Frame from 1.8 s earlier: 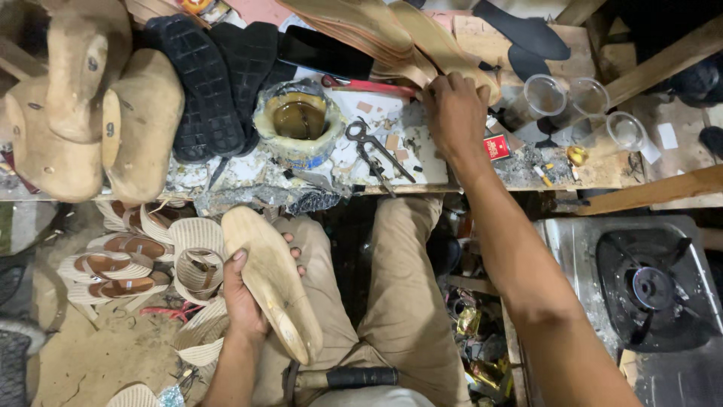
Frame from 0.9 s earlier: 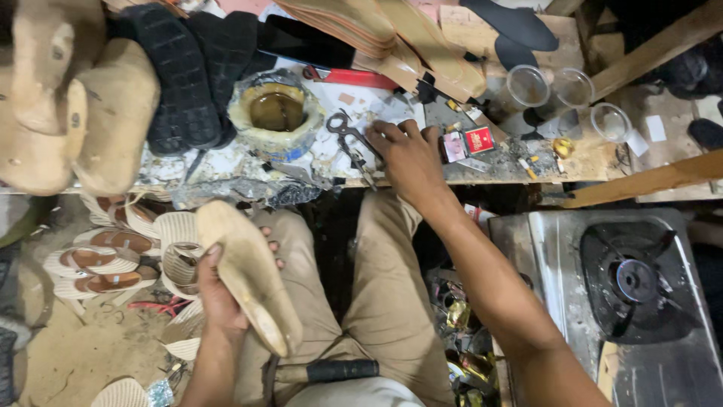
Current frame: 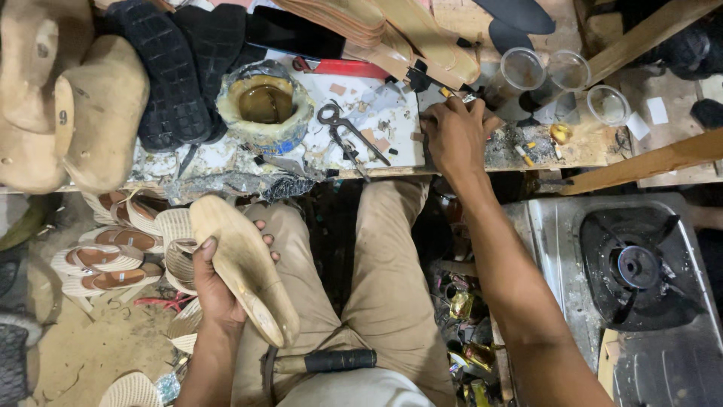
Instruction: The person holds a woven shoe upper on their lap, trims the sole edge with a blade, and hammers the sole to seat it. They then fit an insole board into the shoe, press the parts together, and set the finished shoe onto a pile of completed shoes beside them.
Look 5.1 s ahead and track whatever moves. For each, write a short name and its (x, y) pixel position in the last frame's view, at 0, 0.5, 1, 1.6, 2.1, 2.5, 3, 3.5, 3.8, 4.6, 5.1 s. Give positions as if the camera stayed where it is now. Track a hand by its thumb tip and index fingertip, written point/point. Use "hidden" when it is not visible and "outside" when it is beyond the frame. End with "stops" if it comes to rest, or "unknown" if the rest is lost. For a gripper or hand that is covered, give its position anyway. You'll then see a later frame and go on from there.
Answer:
wooden shoe last: (245, 269) (247, 268) (268, 268) (317, 236) (314, 235) (322, 233) (322, 230) (320, 231) (320, 230) (358, 219) (335, 165)
black-handled hammer: (319, 362) (319, 362) (319, 362) (319, 362) (319, 362) (302, 356) (440, 283) (431, 272) (443, 271) (295, 372) (307, 370)
left hand: (207, 240)/(249, 220) (213, 239)/(249, 218) (265, 241)/(282, 211) (376, 265)/(384, 226) (379, 266)/(379, 213) (373, 262)/(376, 215) (377, 264)/(377, 212) (376, 262)/(375, 212) (376, 261)/(375, 212) (340, 260)/(340, 188) (271, 144)/(379, 133)
right hand: (427, 126)/(427, 117) (405, 126)/(406, 110) (402, 129)/(404, 125) (406, 217)/(405, 217) (389, 244)/(389, 232) (308, 363)/(298, 338) (432, 288)/(443, 255) (422, 282)/(409, 275) (446, 282)/(444, 258) (319, 367)/(303, 335) (411, 285)/(385, 240)

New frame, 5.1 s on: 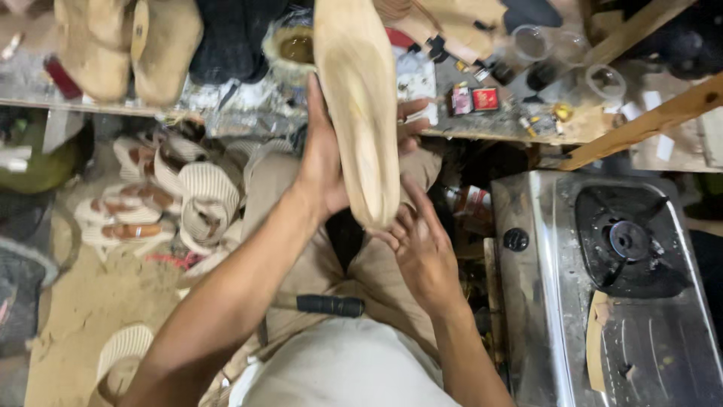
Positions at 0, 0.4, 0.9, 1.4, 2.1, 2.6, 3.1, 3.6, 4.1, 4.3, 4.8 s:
wooden shoe last: (359, 107) (457, 195) (657, 247) (459, 192) (351, 206) (377, 215) (397, 229) (379, 214) (329, 196) stops
cream woven shoe upper: hidden hidden hidden hidden hidden (250, 257) (275, 234) (244, 259) (262, 223) (268, 163) (328, 124)
left hand: (307, 80)/(401, 82) (421, 157)/(443, 163) (300, 194)/(322, 185) (384, 261)/(392, 205) (304, 234)/(298, 186) (238, 220)/(231, 212) (277, 236)/(263, 250) (223, 268)/(207, 260) (191, 232)/(216, 221) (139, 206)/(133, 181) (202, 145)/(258, 141)
right hand: (418, 223)/(396, 191) (413, 275)/(423, 228) (696, 260)/(656, 236) (413, 262)/(409, 218) (429, 197)/(423, 188) (436, 219)/(441, 205) (449, 227)/(447, 217) (438, 202)/(447, 179) (276, 225)/(260, 176) (311, 132)/(298, 118) (390, 93)/(373, 83)

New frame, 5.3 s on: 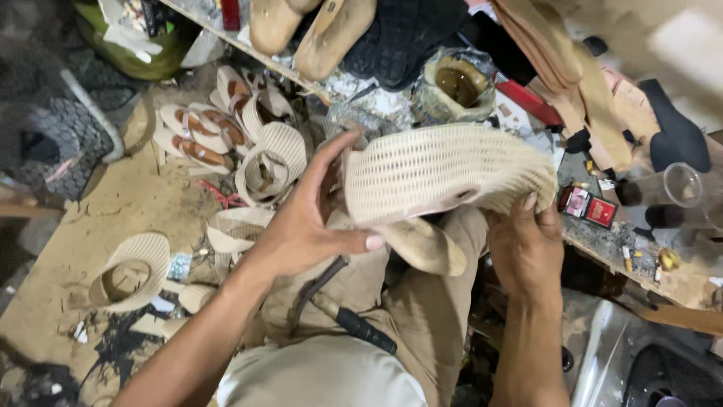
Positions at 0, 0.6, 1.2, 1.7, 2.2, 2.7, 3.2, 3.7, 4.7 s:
wooden shoe last: (423, 243) (423, 243) (423, 243) (403, 232) (407, 232) (403, 232) (400, 229) (326, 200) hidden
cream woven shoe upper: (443, 175) (422, 243) (440, 245) (295, 190) (217, 210) (147, 199) stops
cream woven shoe upper: (237, 230) (237, 230) (237, 230) (237, 230) (237, 230) (237, 230) (253, 234) (267, 166) (312, 204)
left hand: (375, 242)/(351, 136) (373, 199)/(369, 189) (381, 235)/(379, 204) (224, 194)/(254, 195) (271, 261)/(250, 253) (206, 228)/(165, 245) (265, 252)/(254, 233) (261, 206)/(257, 167) (219, 213)/(260, 209)
right hand: (530, 193)/(523, 163) (465, 263)/(464, 257) (488, 284)/(474, 277) (478, 262)/(473, 253) (502, 268)/(498, 260) (499, 271)/(496, 262) (497, 277)/(495, 269) (423, 239)/(422, 223) (363, 186)/(378, 142)

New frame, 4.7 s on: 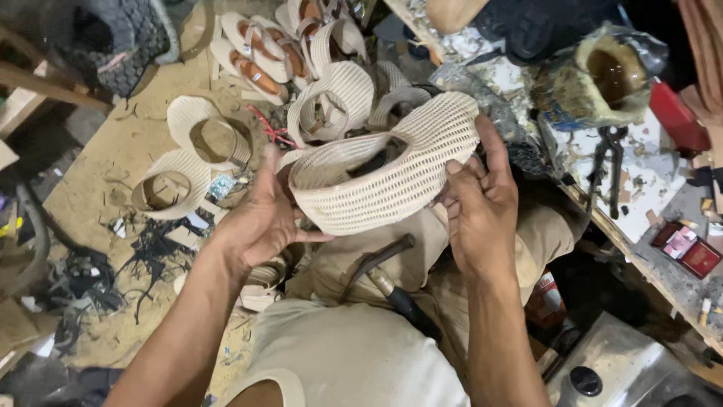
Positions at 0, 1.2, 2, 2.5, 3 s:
wooden shoe last: hidden (467, 208) (473, 219) (477, 225) (498, 229)
cream woven shoe upper: (382, 170) (239, 144) stops
cream woven shoe upper: hidden (325, 186) (427, 220) (279, 118) (254, 119)
left hand: (284, 157)/(322, 159) (274, 185)/(264, 190) (374, 284)/(395, 268) (250, 134)/(212, 128) (317, 247)/(309, 240)
right hand: (450, 167)/(475, 118) (493, 257)/(494, 228) (518, 256)/(531, 226) (505, 256)/(500, 235) (484, 274)/(481, 252)

